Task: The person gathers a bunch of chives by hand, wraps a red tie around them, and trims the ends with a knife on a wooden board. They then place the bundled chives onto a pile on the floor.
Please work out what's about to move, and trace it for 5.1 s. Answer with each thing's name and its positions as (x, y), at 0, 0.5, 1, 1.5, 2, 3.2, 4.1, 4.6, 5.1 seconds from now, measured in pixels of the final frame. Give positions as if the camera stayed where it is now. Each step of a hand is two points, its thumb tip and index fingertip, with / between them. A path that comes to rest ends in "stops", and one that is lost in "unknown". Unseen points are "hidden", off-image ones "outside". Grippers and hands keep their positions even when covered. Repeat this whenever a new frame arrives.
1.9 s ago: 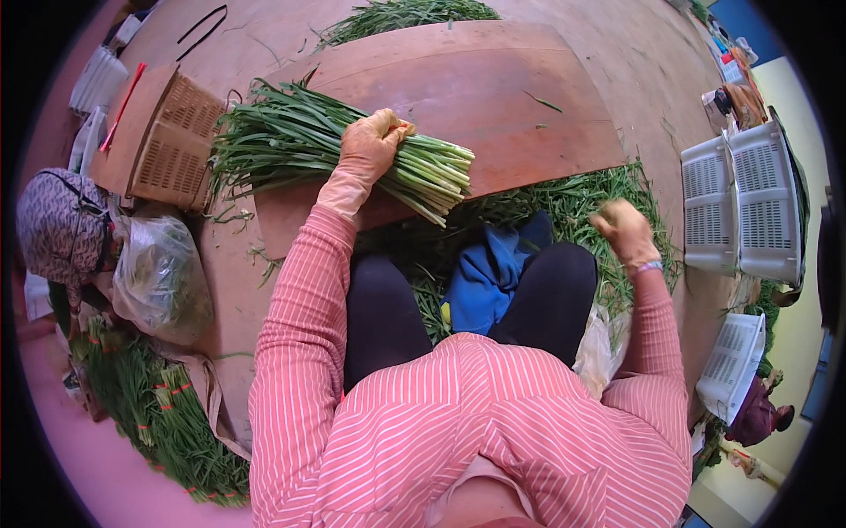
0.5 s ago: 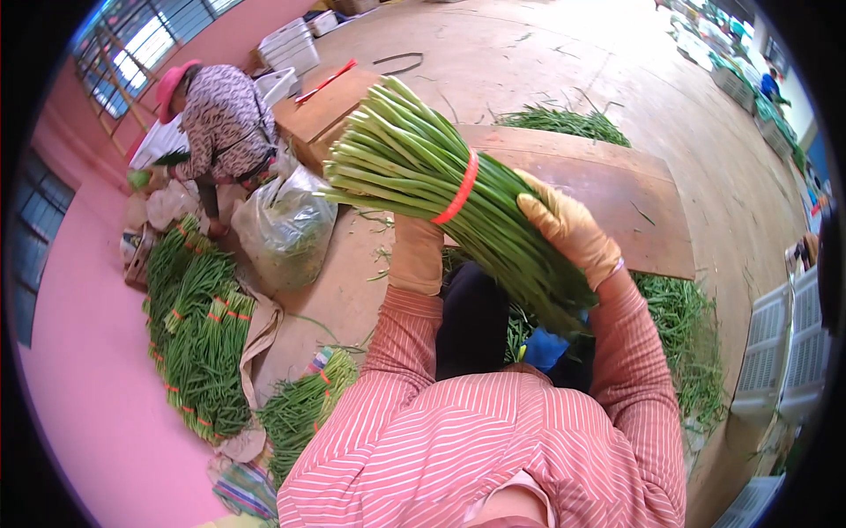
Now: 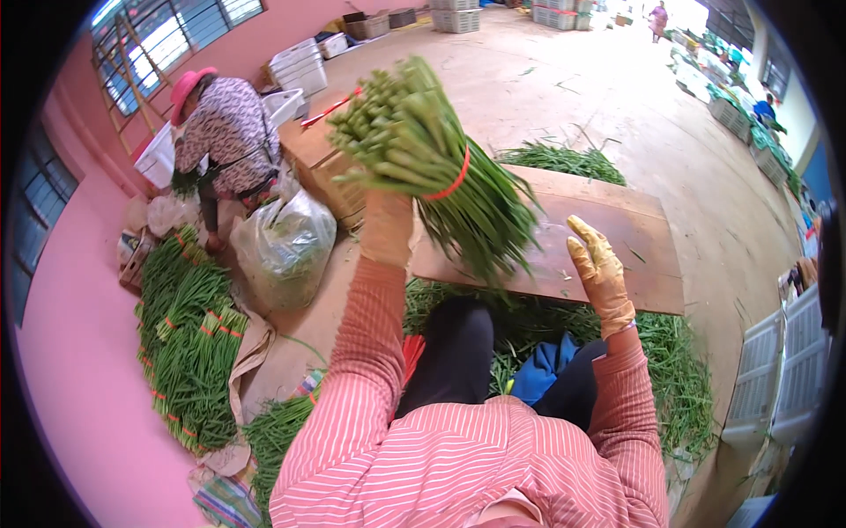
bunch of green chives with red tie: (443, 172) (499, 234) (490, 224) (496, 219) (500, 217) (495, 218) (499, 216) (500, 220) (504, 220)
left hand: (380, 128)/(394, 116) (537, 226)/(536, 228) (541, 228)/(543, 225) (548, 226)/(551, 223) (545, 241)/(534, 229) (540, 236)/(537, 231) (544, 237)/(544, 224) (543, 244)/(543, 207) (547, 251)/(532, 241)
right hand: (569, 246)/(574, 222) (598, 253)/(610, 238) (526, 265)/(547, 219) (531, 245)/(544, 230) (534, 245)/(548, 219) (545, 219)/(547, 223) (557, 237)/(555, 236) (542, 230)/(540, 233) (543, 229)/(544, 233)

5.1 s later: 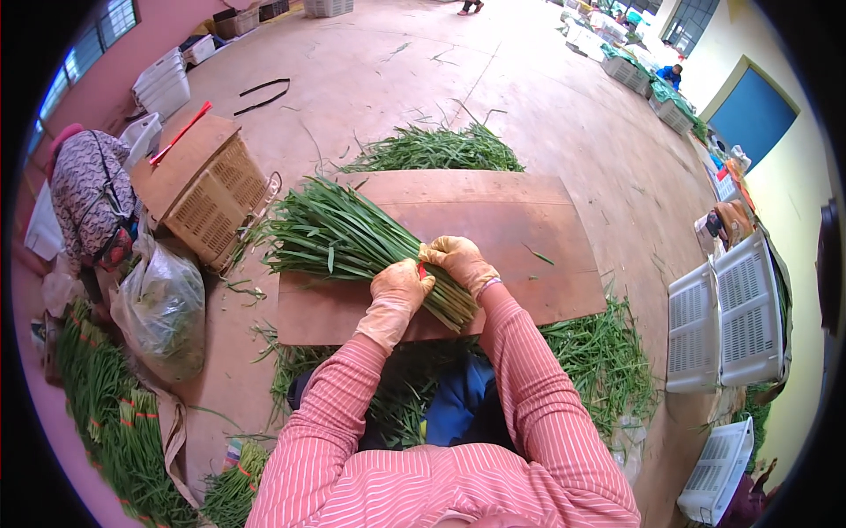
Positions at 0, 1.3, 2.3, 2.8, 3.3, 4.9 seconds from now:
left hand: (432, 279)/(412, 268) (439, 261)/(423, 249) (431, 254)/(423, 248) (430, 249)/(425, 249) (431, 246)/(422, 242) (436, 253)/(435, 251)
right hand: (422, 253)/(425, 255) (431, 256)/(419, 251) (442, 253)/(441, 247) (435, 261)/(443, 259) (440, 238)/(444, 232) (429, 262)/(438, 263)

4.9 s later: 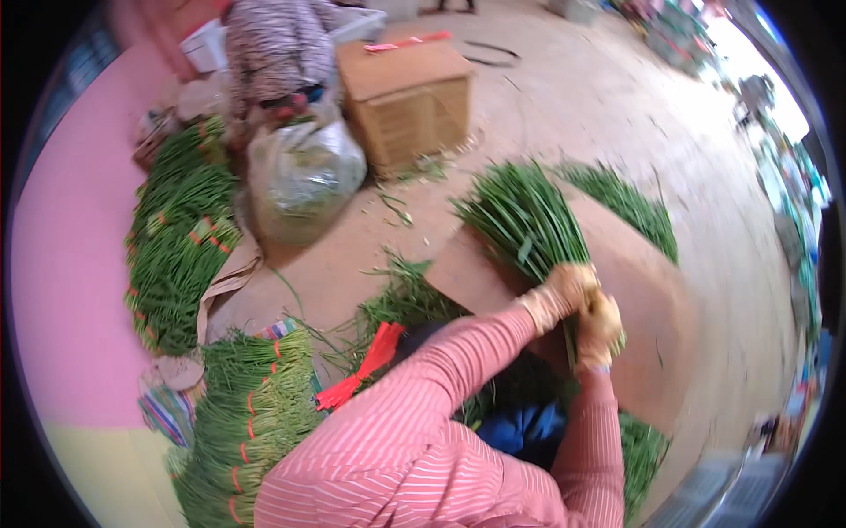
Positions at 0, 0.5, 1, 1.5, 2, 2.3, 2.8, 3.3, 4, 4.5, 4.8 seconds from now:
bunch of green chives with red tie: (539, 248) (545, 247) (543, 247) (541, 249) (541, 243) (537, 244) (552, 275) (647, 293) (557, 334) (603, 455) (606, 439)
left hand: (594, 292)/(594, 289) (579, 285)/(570, 279) (576, 288)/(568, 284) (576, 283)/(578, 279) (583, 247)/(583, 244) (601, 241)/(602, 234) (591, 243)/(586, 245) (611, 319)/(623, 281) (524, 275)/(599, 310) (399, 205)/(523, 192) (648, 414)/(684, 335)
right hand: (586, 296)/(592, 301) (589, 289)/(584, 281) (588, 289)/(588, 291) (575, 293)/(584, 292) (575, 299)/(587, 288) (578, 297)/(582, 294) (627, 254)/(638, 262) (673, 245)/(667, 250) (572, 397)/(580, 384) (712, 426)/(715, 435) (683, 430)/(687, 443)

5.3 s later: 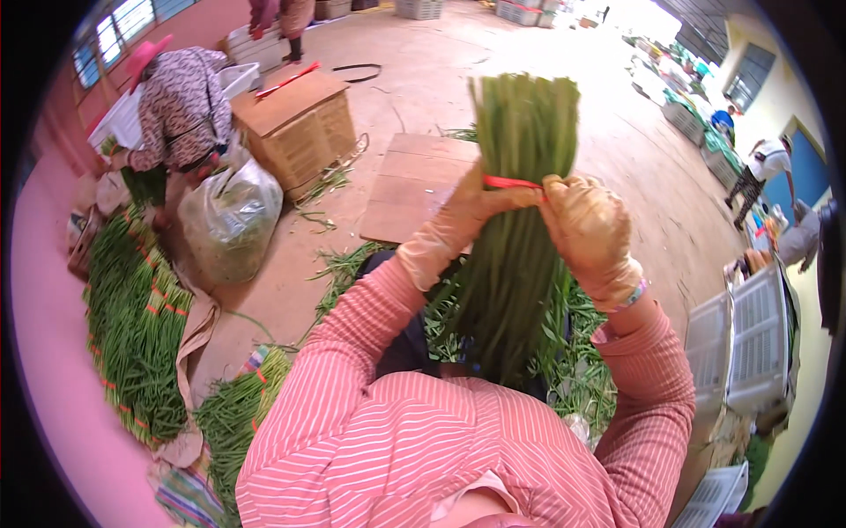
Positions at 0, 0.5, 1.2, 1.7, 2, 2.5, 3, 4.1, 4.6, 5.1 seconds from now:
bunch of green chives with red tie: (516, 231) (506, 226) (462, 130) (459, 189) (467, 200) (465, 200) (444, 207) (449, 201) stops
knife: hidden hidden hidden (571, 382) (571, 382) (558, 432) (632, 344) (534, 219) (520, 224) (515, 221)
left hand: (541, 199)/(543, 167) (518, 204)/(519, 167) (474, 120)/(477, 86) (447, 203)/(473, 163) (457, 226)/(489, 181) (487, 228)/(505, 168) (492, 246)/(508, 192) (493, 238)/(493, 194) (497, 235)/(490, 202) (500, 235)/(493, 203)
right hand: (551, 196)/(559, 185) (530, 197)/(561, 194) (646, 236)/(657, 224) (546, 413)/(541, 421) (526, 415)/(527, 423) (562, 426)/(553, 432) (614, 363)/(605, 368) (537, 250)/(540, 253) (528, 255)/(533, 254) (520, 252)/(524, 258)

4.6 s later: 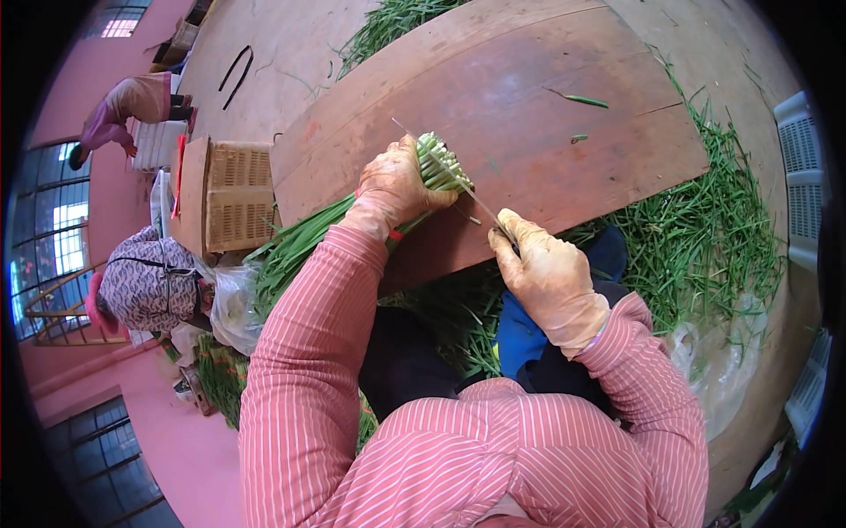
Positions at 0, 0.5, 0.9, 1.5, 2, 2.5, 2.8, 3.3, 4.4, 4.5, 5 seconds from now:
knife: (460, 185) (453, 177) (443, 161) (435, 140) (447, 146) (485, 133) (470, 175) (455, 165) (462, 144) (458, 146) (700, 139)
left hand: (450, 197)/(412, 149) (454, 195)/(416, 149) (452, 196)/(411, 148) (450, 192)/(410, 144) (437, 192)/(399, 142) (446, 227)/(404, 128) (449, 217)/(405, 144) (447, 211)/(412, 132) (450, 205)/(423, 142) (452, 206)/(424, 144) (460, 206)/(434, 138)
right hand: (498, 239)/(511, 222) (489, 229)/(501, 233) (471, 206)/(487, 213) (467, 187)/(469, 190) (475, 184)/(482, 193) (506, 179)/(516, 194) (488, 228)/(502, 237) (473, 214)/(488, 215) (488, 182)/(500, 194) (482, 189)/(494, 201) (682, 159)/(672, 161)

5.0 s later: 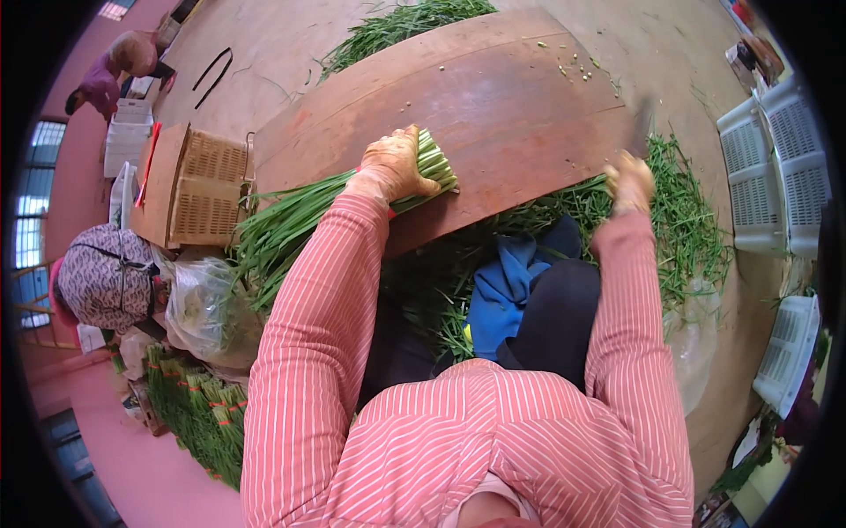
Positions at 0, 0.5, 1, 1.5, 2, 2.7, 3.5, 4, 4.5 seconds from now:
bunch of green chives with red tie: (337, 205) (336, 223) (320, 231) (312, 219) (360, 265) (359, 265) (348, 273) (369, 247) (385, 254)
knife: (640, 136) (623, 312) hidden hidden hidden hidden hidden hidden hidden
left hand: (433, 190)/(413, 131) (348, 187)/(312, 160) (481, 283)/(478, 262) (437, 242)/(460, 248) (359, 254)/(406, 218) (355, 253)/(417, 207) (374, 225)/(405, 215) (374, 224)/(397, 208) (324, 247)/(383, 215)
right hand: (625, 152)/(616, 155) (621, 326)/(634, 329) (435, 206)/(402, 130) (430, 188)/(398, 133) (448, 272)/(448, 259) (453, 300)/(462, 233) (433, 318)/(470, 208) (537, 287)/(526, 258) (453, 258)/(437, 219)

